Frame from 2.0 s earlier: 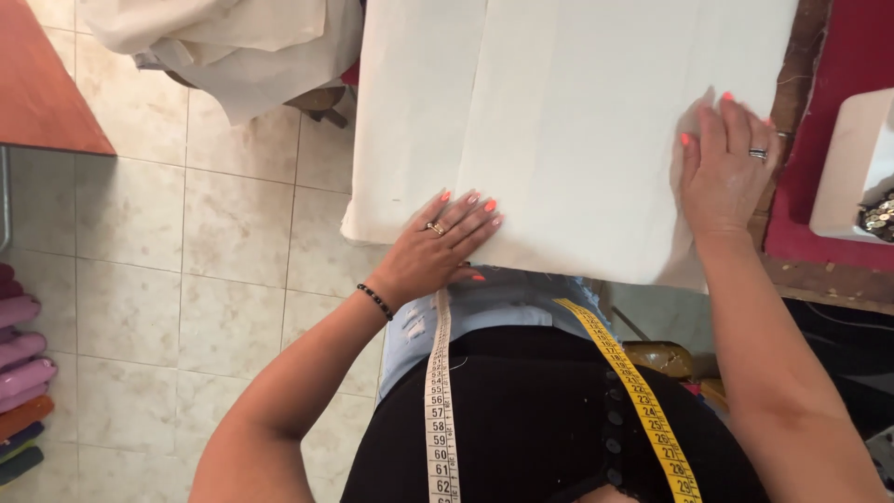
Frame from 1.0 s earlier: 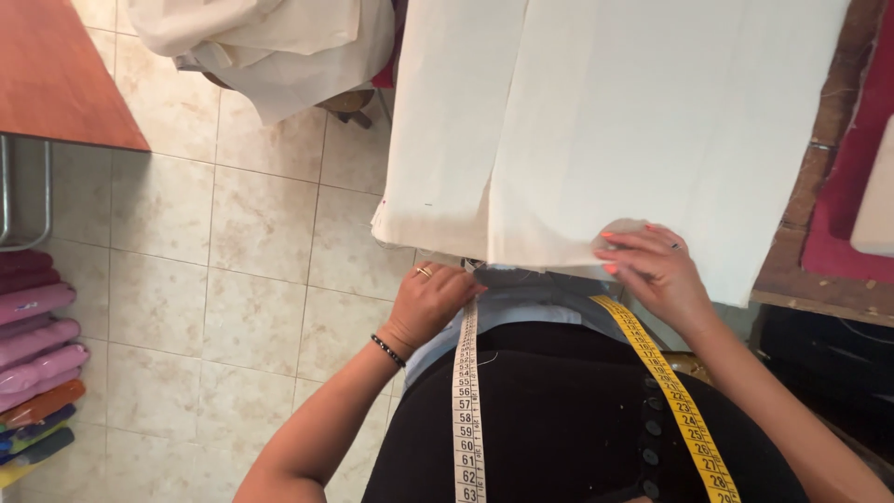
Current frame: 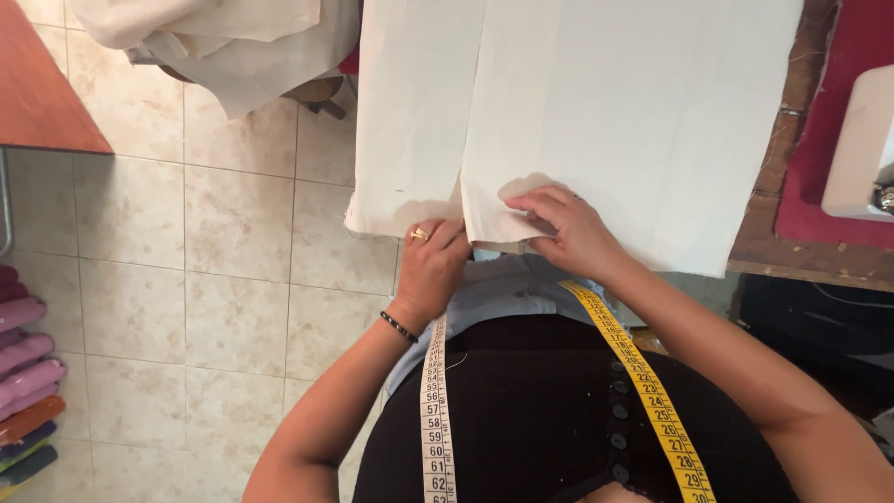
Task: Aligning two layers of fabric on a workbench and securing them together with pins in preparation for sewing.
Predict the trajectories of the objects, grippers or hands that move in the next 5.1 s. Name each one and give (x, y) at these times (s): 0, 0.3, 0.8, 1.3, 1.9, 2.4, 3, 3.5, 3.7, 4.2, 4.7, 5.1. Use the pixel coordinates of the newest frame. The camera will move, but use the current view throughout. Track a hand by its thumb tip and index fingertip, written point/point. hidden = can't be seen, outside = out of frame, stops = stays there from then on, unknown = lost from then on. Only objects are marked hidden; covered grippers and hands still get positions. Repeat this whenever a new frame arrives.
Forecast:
small cream fabric panel: (626, 91) (624, 93) (625, 90) (622, 79) (628, 78) (628, 68) (627, 69) (625, 71) (621, 62) (658, 36) stops
large cream fabric piece: (416, 70) (416, 73) (417, 70) (417, 70) (413, 82) (409, 86) (413, 89) (413, 83) (412, 70) (442, 11) stops
straight pin: hidden hidden hidden (497, 248) (491, 207) (486, 228) (487, 229) (488, 230) (481, 231) hidden hidden hidden
left hand: (478, 239)/(474, 237) (480, 231)/(471, 235) (419, 249)/(419, 244) (505, 254)/(512, 254) (465, 233)/(458, 242) (477, 237)/(472, 247) (482, 234)/(474, 242) (483, 236)/(481, 240) (466, 239)/(462, 241) (536, 195)/(534, 154) (565, 172)/(555, 115) (676, 110)/(692, 21)
right hand: (524, 234)/(510, 203) (524, 231)/(510, 203) (507, 259)/(501, 221) (509, 257)/(505, 242) (498, 204)/(488, 204) (491, 228)/(487, 220) (494, 230)/(494, 225) (492, 227)/(494, 222) (492, 234)/(495, 216) (551, 187)/(545, 152) (702, 178)/(763, 127) outside

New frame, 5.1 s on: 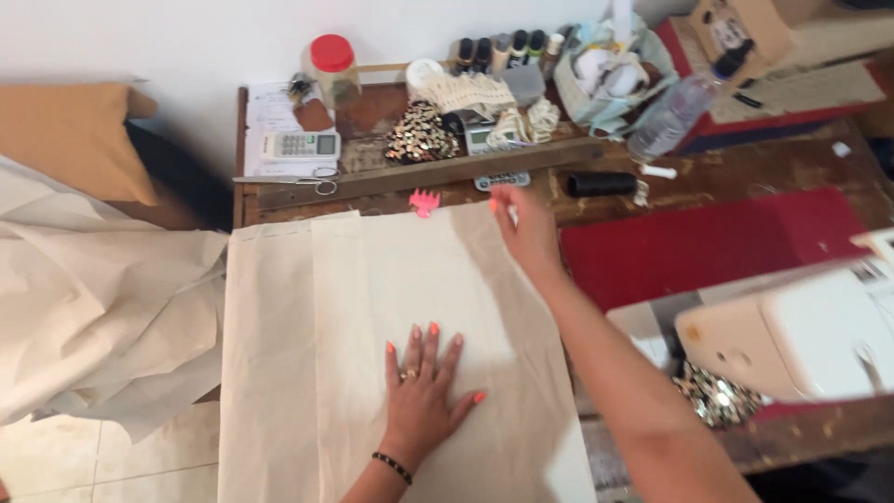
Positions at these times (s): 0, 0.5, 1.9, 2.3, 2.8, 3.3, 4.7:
small cream fabric panel: (447, 370) (447, 370) (447, 370) (447, 370) (447, 370) (447, 370) (454, 351)
sequined pincushion: (423, 134) (411, 135) (403, 141) hidden hidden hidden hidden
straight pin: hidden hidden hidden (487, 315) (597, 476) outside outside
left hand: (482, 395)/(459, 338) (482, 389)/(456, 333) (481, 387)/(456, 333) (489, 400)/(481, 355) (571, 490)/(583, 438) outside/(594, 462) outside/(588, 470)
right hand: (495, 205)/(491, 193) (432, 137)/(419, 130) (419, 124)/(425, 131) (493, 314)/(503, 315) (603, 480)/(604, 477) outside outside/(579, 502)

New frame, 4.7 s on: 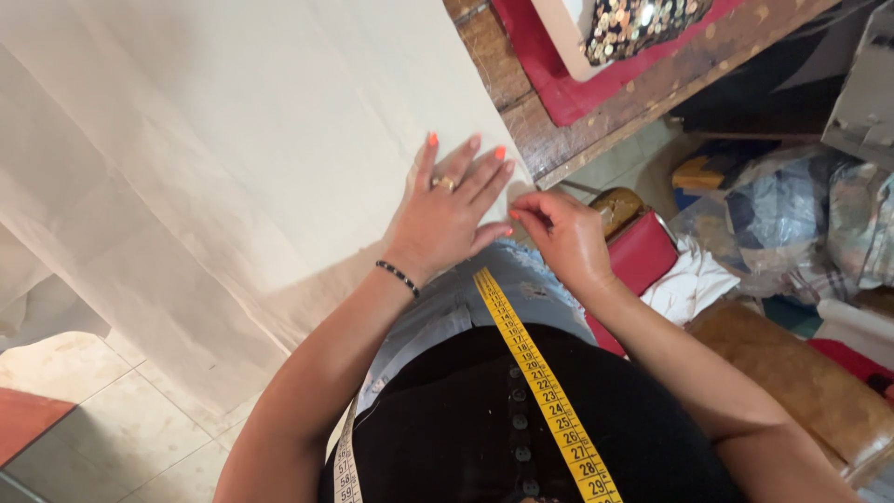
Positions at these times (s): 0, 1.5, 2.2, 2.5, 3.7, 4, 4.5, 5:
straight pin: (508, 208) (498, 193) hidden hidden hidden hidden hidden hidden
left hand: (515, 221)/(515, 167) (496, 232)/(495, 201) (514, 250)/(511, 199) (463, 161)/(454, 105) (441, 86)/outside (446, 95)/outside stops
right hand: (514, 211)/(514, 206) (514, 191)/(528, 184) (530, 190)/(537, 191) (507, 166)/(519, 165) outside outside outside outside

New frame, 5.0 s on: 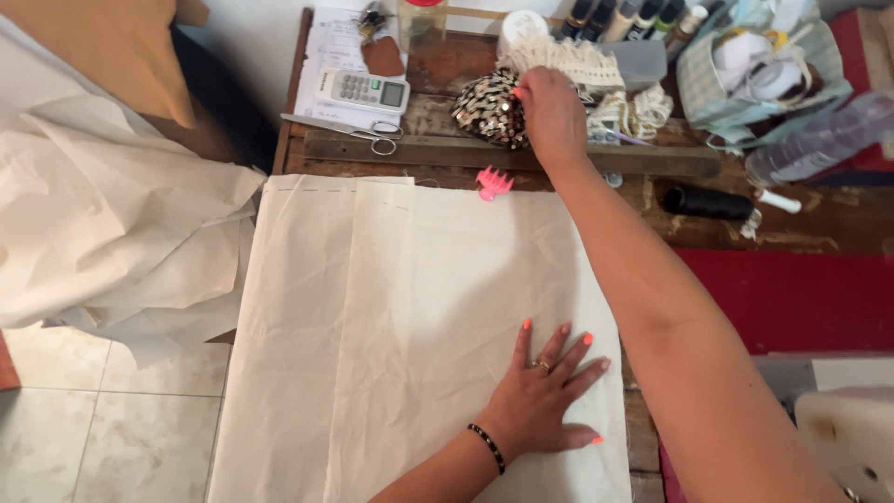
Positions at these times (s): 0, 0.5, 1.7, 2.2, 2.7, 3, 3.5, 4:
small cream fabric panel: (472, 342) (472, 342) (472, 342) (472, 342) (475, 353) (487, 355) (475, 353) (473, 352)
straight pin: hidden hidden (610, 366) (648, 483) (585, 405) (594, 389) (587, 381) (586, 381)
left hand: (596, 435)/(605, 360) (602, 436)/(607, 361) (605, 443)/(612, 367) (573, 377)/(599, 360) (589, 345)/(605, 347) (584, 358)/(593, 357) (584, 364)/(593, 365) (595, 353)/(602, 359)
right hand: (522, 85)/(526, 93) (527, 99)/(518, 90) (619, 371)/(627, 370) (652, 494)/(655, 489) (601, 423)/(601, 412) (604, 406)/(603, 399) (597, 393)/(596, 388) (597, 393)/(596, 388)

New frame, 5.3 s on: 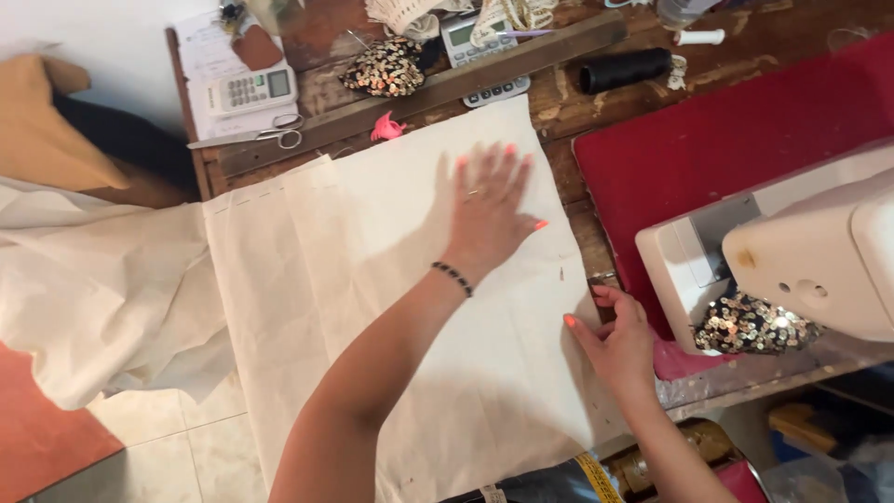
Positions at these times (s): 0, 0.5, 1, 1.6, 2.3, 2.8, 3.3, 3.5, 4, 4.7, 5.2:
small cream fabric panel: (440, 307) (450, 294) (452, 289) (447, 278) (449, 279) (449, 279) (449, 279) (448, 280) (446, 280) (450, 300) (441, 300)
sequined pincushion: (386, 68) (386, 68) (386, 68) (391, 73) (385, 72) (401, 59) (397, 61) stops
left hand: (541, 219)/(530, 159) (482, 159)/(464, 124) (477, 147)/(477, 123) (477, 147)/(478, 125) (485, 151)/(480, 117) (487, 151)/(481, 114) (483, 155)/(475, 129) (482, 155)/(474, 131) (482, 155)/(474, 129) (487, 142)/(486, 123) (494, 146)/(497, 132)
right hand: (570, 322)/(600, 294) (576, 315)/(596, 274) (411, 46)/(400, 39) (407, 50)/(405, 44) (407, 54)/(407, 50) (432, 46)/(427, 53) (448, 41)/(430, 51) (443, 36)/(430, 46) (445, 36)/(429, 53) (503, 160)/(503, 154) (506, 155)/(521, 150)

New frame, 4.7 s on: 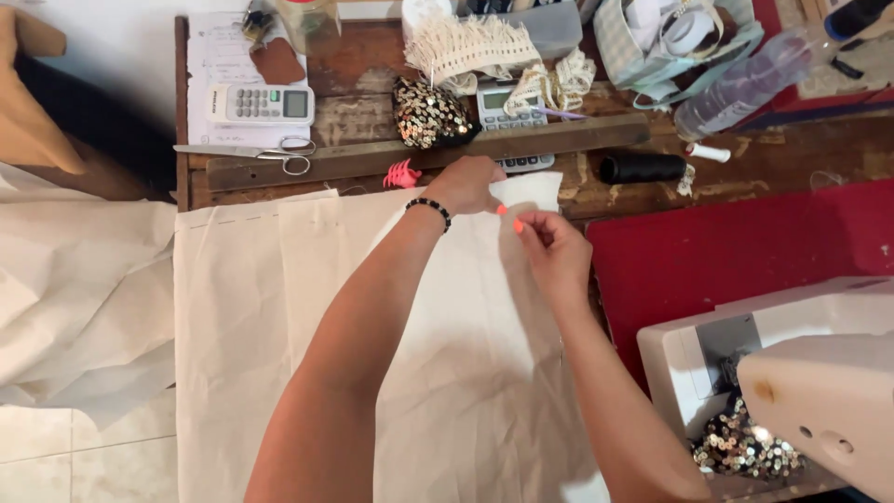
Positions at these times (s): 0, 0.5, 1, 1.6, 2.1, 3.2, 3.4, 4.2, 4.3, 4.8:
left hand: (501, 204)/(501, 183) (509, 209)/(513, 195) (504, 209)/(506, 200) (504, 199)/(512, 184) (515, 262)/(519, 212) (411, 270)/(391, 212) (405, 308)/(387, 257) (400, 470)/(367, 409) (396, 476)/(369, 424) outside
right hand: (519, 227)/(520, 221) (520, 221)/(537, 220) (525, 222)/(548, 225) (544, 222)/(566, 211) (485, 297)/(517, 242) (478, 302)/(520, 247) (505, 304)/(527, 254) (506, 449)/(545, 391) (506, 453)/(544, 393) (511, 483)/(558, 407)

